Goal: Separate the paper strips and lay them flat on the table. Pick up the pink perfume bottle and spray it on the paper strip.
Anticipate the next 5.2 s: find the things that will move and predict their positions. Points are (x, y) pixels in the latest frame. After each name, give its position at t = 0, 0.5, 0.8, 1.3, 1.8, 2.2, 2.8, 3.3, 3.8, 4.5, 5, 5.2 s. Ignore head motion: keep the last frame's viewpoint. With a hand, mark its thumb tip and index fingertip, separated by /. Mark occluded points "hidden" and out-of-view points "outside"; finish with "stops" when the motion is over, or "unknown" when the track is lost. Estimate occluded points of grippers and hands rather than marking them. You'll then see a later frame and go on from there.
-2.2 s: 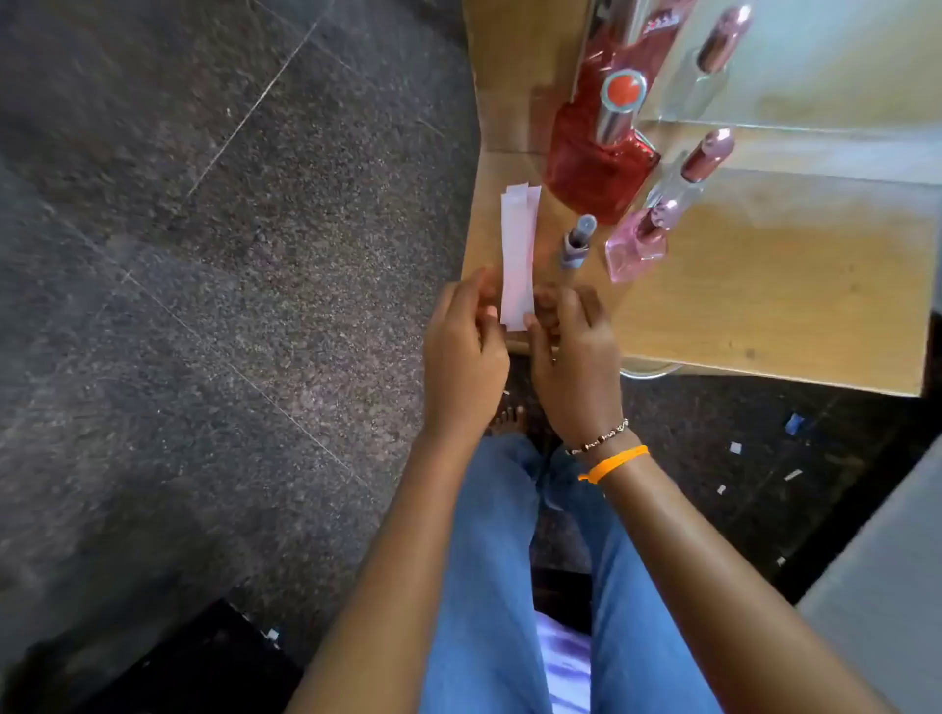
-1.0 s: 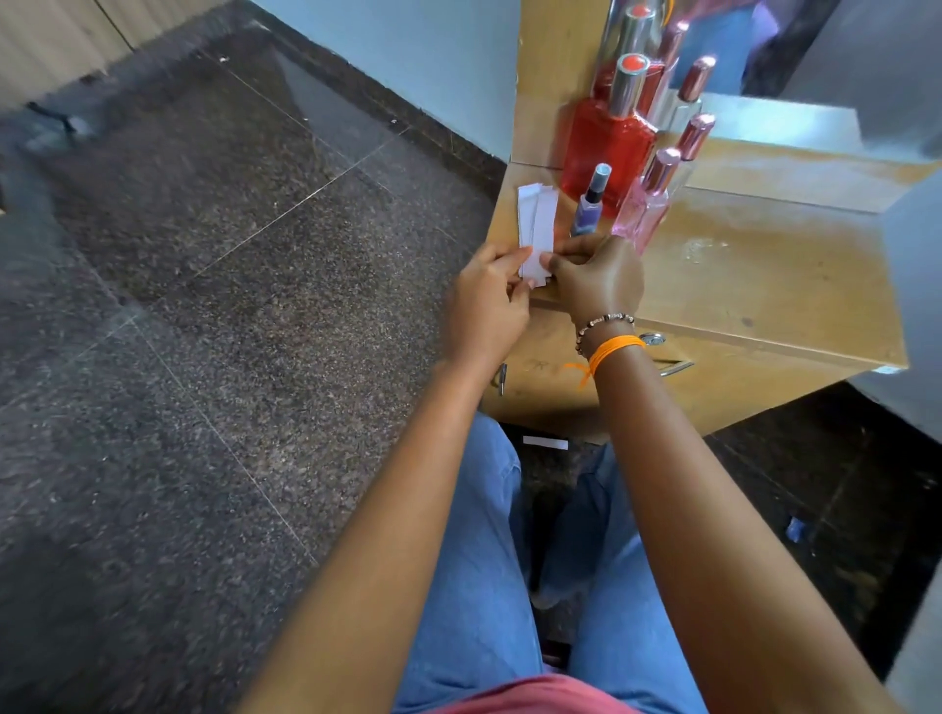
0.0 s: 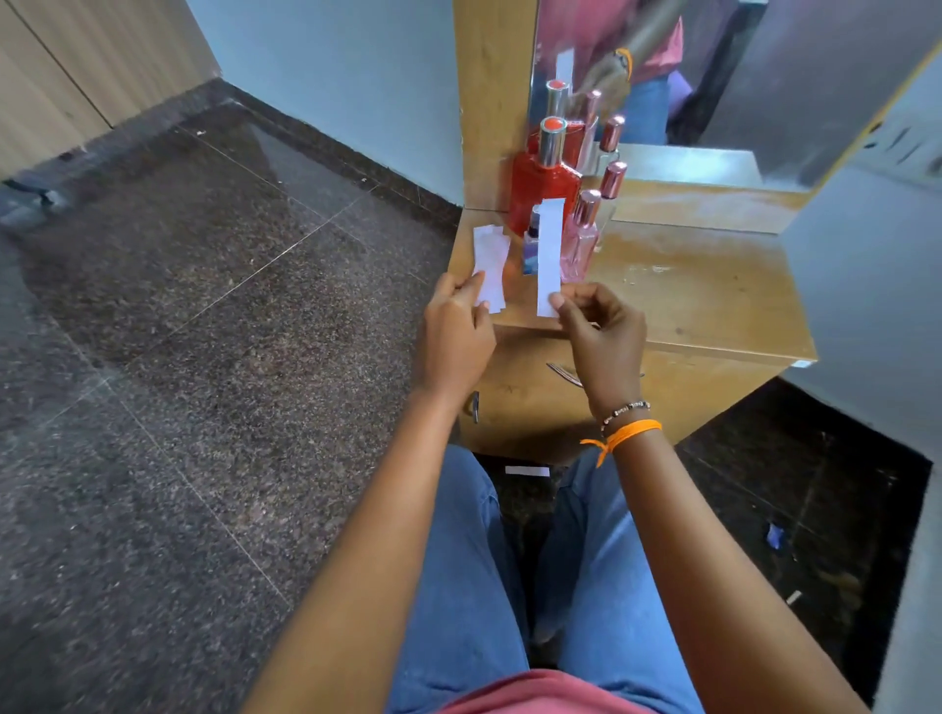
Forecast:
white paper strip: (549, 258) (645, 264) (649, 290) (652, 300) (652, 300) (652, 300) (652, 300) (652, 300) (652, 300) (649, 306) (655, 320) (668, 313)
pink perfume bottle: (578, 247) (578, 247) (578, 247) (576, 250) (609, 279) (596, 306) (562, 312) (570, 309) (659, 319) (679, 323) (686, 330) (688, 331)
metallic pink perfume cap: (587, 206) (587, 206) (587, 206) (588, 207) (632, 215) (627, 260) (595, 249) (587, 258) (579, 267) stops
left hand: (481, 301)/(479, 267) (552, 301)/(560, 279) (576, 308)/(582, 293) (549, 299)/(560, 284) (597, 259)/(594, 233) (614, 285)/(615, 253) (568, 298)/(560, 256) (576, 296)/(569, 261) (608, 294)/(634, 268) (623, 311)/(616, 273) (611, 312)/(628, 300) (632, 317)/(636, 280)
right hand: (553, 299)/(554, 299) (625, 304)/(626, 303) (635, 305)/(636, 308) (571, 259)/(593, 241) (620, 258)/(604, 261) (639, 237)/(638, 218) (592, 264)/(589, 232) (628, 279)/(615, 246) (651, 321)/(670, 276) (673, 321)/(709, 246) (685, 326)/(711, 251) (682, 326)/(704, 253)

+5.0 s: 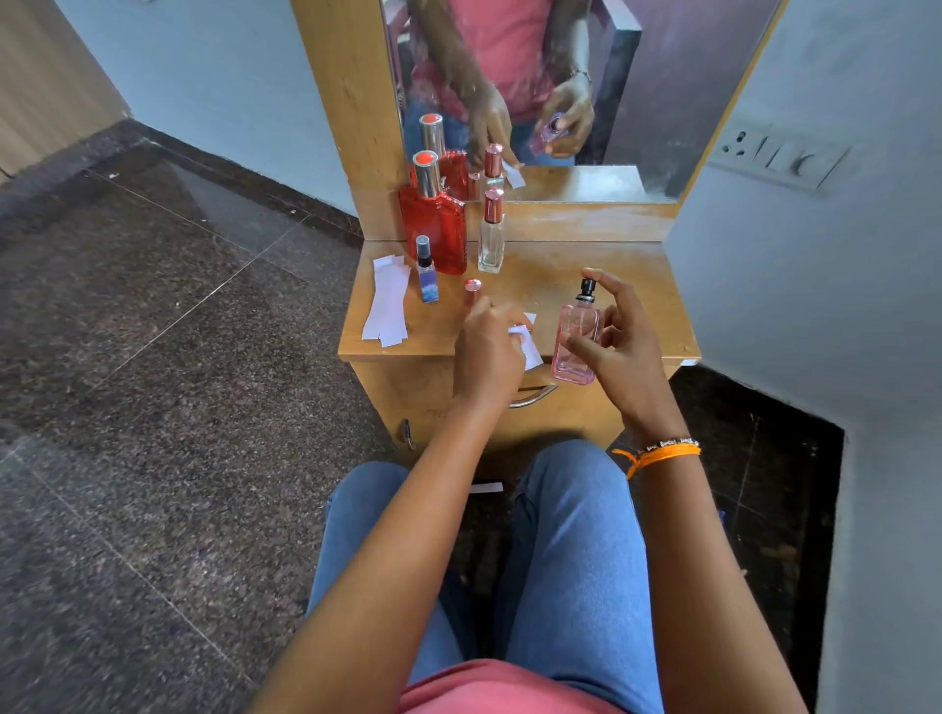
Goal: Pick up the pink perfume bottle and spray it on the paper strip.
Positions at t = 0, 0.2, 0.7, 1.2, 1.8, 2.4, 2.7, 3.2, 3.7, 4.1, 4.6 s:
white paper strip: (527, 342) (534, 335) (542, 344) (546, 361) (530, 364) (512, 360) (512, 370) (507, 374) (505, 371) (523, 348) (531, 311)
pink perfume bottle: (575, 343) (578, 344) (584, 352) (594, 358) (579, 355) (567, 328) (553, 330) (545, 337) (571, 338) (577, 310) (555, 263)
left hand: (508, 332)/(523, 318) (526, 335)/(526, 300) (537, 345)/(526, 324) (544, 362)/(555, 338) (534, 338)/(535, 323) (520, 328)/(515, 302) (524, 335)/(518, 310) (518, 339)/(510, 310) (516, 339)/(508, 309) (516, 327)/(499, 290) (482, 296)/(468, 273)
right hand: (573, 340)/(583, 268) (571, 340)/(577, 270) (563, 328)/(580, 282) (561, 319)/(580, 308) (542, 320)/(558, 304) (544, 341)/(562, 277) (549, 344)/(531, 280) (551, 347)/(527, 292) (541, 317)/(572, 287) (542, 308)/(567, 290) (546, 271)/(554, 251)

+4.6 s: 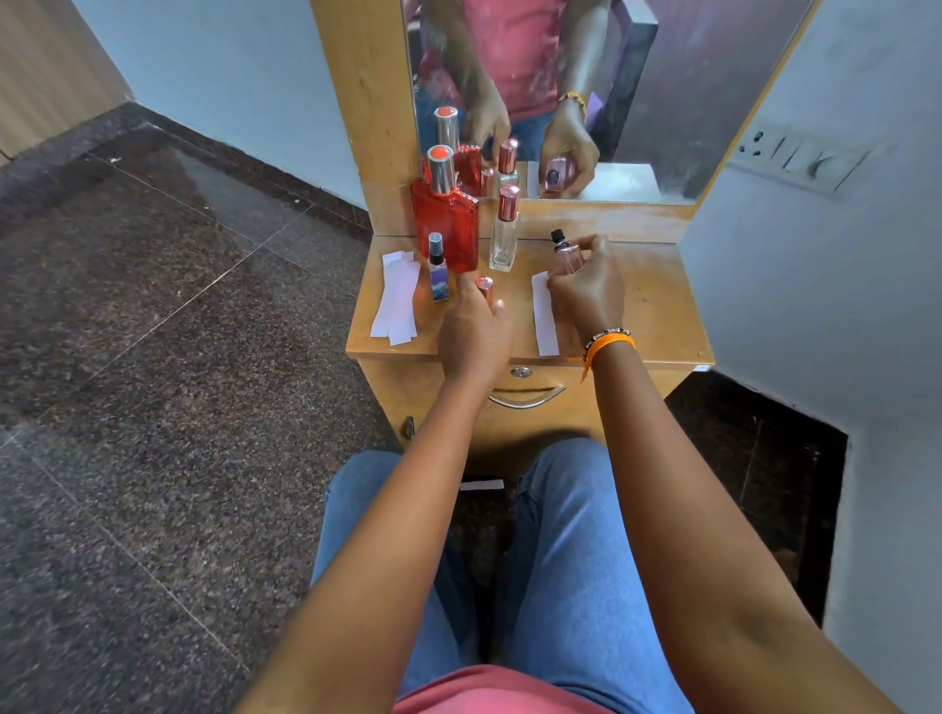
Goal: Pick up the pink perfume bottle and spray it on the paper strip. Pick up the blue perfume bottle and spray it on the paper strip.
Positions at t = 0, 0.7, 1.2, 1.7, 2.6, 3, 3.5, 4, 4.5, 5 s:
white paper strip: (545, 314) hidden hidden (527, 340) stops
white paper strip: hidden hidden hidden hidden hidden hidden hidden (338, 308) (315, 307) (430, 344)
pink perfume bottle: (568, 264) (556, 319) (554, 332) (551, 347) (560, 251) (550, 262) stops
metallic pink perfume cap: (484, 287) (521, 272) (546, 292) (565, 285) (580, 208) (561, 223) stops
left hand: (493, 296)/(480, 272) (522, 259)/(528, 266) (540, 278)/(550, 289) (555, 361)/(559, 333) (546, 359)/(544, 314) (548, 361)/(542, 320) (485, 335)/(495, 305) (384, 323)/(372, 315) (382, 317)/(383, 315) (465, 336)/(468, 338)
right hand: (559, 272)/(568, 251) (530, 323)/(550, 280) (521, 332)/(545, 261) (570, 283)/(562, 265) (576, 257)/(572, 235) (564, 266)/(556, 247) (552, 290)/(544, 284) (414, 331)/(400, 318) (420, 319)/(405, 297) (473, 317)/(500, 302)

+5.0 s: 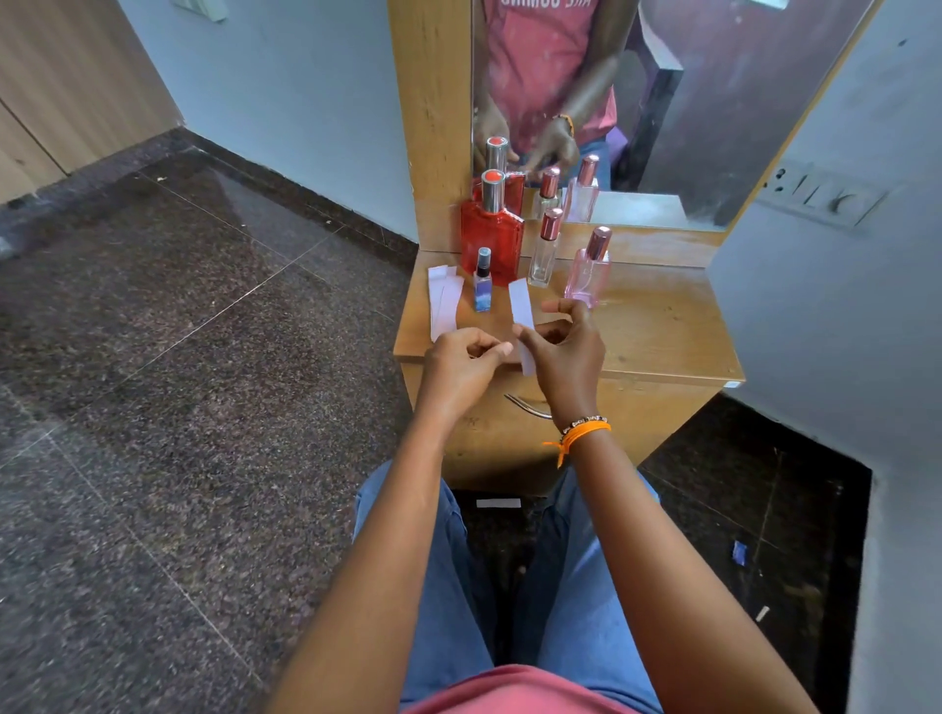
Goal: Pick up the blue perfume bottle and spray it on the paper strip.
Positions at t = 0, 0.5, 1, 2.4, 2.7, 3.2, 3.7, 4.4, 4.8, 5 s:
white paper strip: (523, 325) (524, 319) (528, 337) (528, 337) (528, 337) (528, 337) (528, 337) (525, 351) (529, 361) (545, 376)
small blue perfume bottle: (483, 289) (483, 289) (483, 289) (542, 348) (520, 369) (515, 345) (549, 335) (586, 334) (585, 338) (582, 342)
small clear plastic cap: (484, 256) (484, 256) (484, 256) (563, 313) (567, 295) (544, 320) stops
left hand: (508, 344)/(510, 346) (492, 331)/(499, 330) (486, 338)/(496, 337) (550, 307)/(566, 341) (524, 334)/(550, 354) (526, 339)/(522, 320) (527, 301)/(522, 288) (514, 343)/(491, 314) (518, 350)/(515, 338) (535, 356)/(529, 339)
right hand: (515, 327)/(541, 314) (541, 327)/(552, 309) (514, 299)/(526, 297) (555, 300)/(549, 306) (570, 301)/(556, 287) (568, 317)/(549, 288) (552, 344)/(549, 325) (587, 322)/(575, 312) (587, 312)/(564, 278) (578, 316)/(568, 277)

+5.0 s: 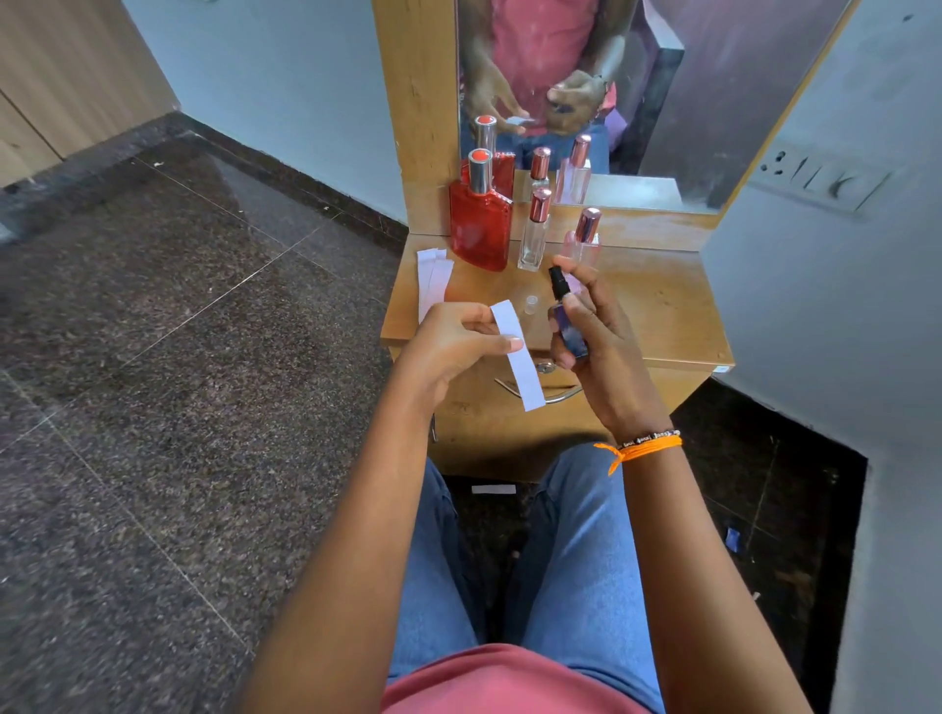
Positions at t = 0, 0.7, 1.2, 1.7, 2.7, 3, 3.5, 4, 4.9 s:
white paper strip: (520, 355) (524, 375) (527, 376) (530, 378) (613, 314) stops
small blue perfume bottle: (568, 325) (552, 336) (555, 338) (563, 336) (648, 291) (632, 287) (639, 296) (603, 324) (616, 333)
small clear plastic cap: (531, 306) (531, 306) (531, 306) (531, 306) (531, 306) (532, 302) (554, 285) (579, 290) (611, 306)
left hand: (520, 339)/(515, 322) (529, 360)/(530, 338) (532, 362)/(533, 340) (537, 362)/(536, 340) (533, 303)/(524, 280) (532, 303)/(533, 294) (558, 281)/(556, 282) (582, 288)/(578, 293) (573, 298)/(583, 295)
right hand: (563, 298)/(553, 259) (548, 344)/(516, 302) (552, 349)/(521, 301) (551, 343)/(530, 300) (623, 287)/(646, 270) (615, 284)/(633, 269) (618, 291)/(640, 265) (581, 329)/(592, 270) (595, 331)/(606, 291)

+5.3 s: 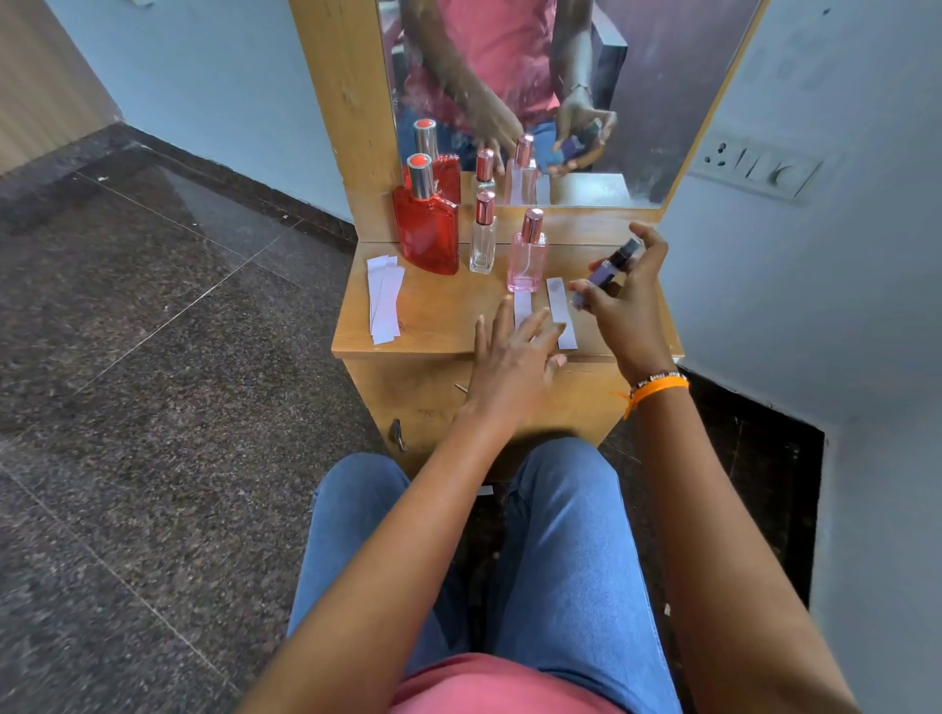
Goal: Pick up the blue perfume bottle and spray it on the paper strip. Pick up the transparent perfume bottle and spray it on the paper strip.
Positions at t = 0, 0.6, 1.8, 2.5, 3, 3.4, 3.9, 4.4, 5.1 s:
white paper strip: hidden hidden hidden (384, 294) (393, 288) (432, 316) (461, 325) stops
small blue perfume bottle: (602, 275) (571, 263) (564, 267) stops
small clear plastic cap: (630, 249) (581, 236) stops
transparent perfume bottle: (481, 240) (481, 240) (481, 240) (481, 240) (481, 240) (481, 240) (481, 240) (473, 253) (461, 270)
left hand: (555, 351)/(561, 315) (562, 350)/(567, 316) (368, 332)/(370, 297) (367, 338)/(375, 298) (366, 338)/(380, 297) (363, 327)/(367, 290) (418, 317)/(431, 284) (437, 303)/(456, 280) (456, 298)/(446, 248)
right hand: (584, 285)/(629, 230) (563, 276)/(580, 231) (411, 300)/(415, 293) (383, 290)/(401, 286) (393, 287)/(401, 291) (433, 312)/(448, 315) (467, 308)/(477, 297) (485, 210)/(470, 192) (489, 237)/(467, 213)

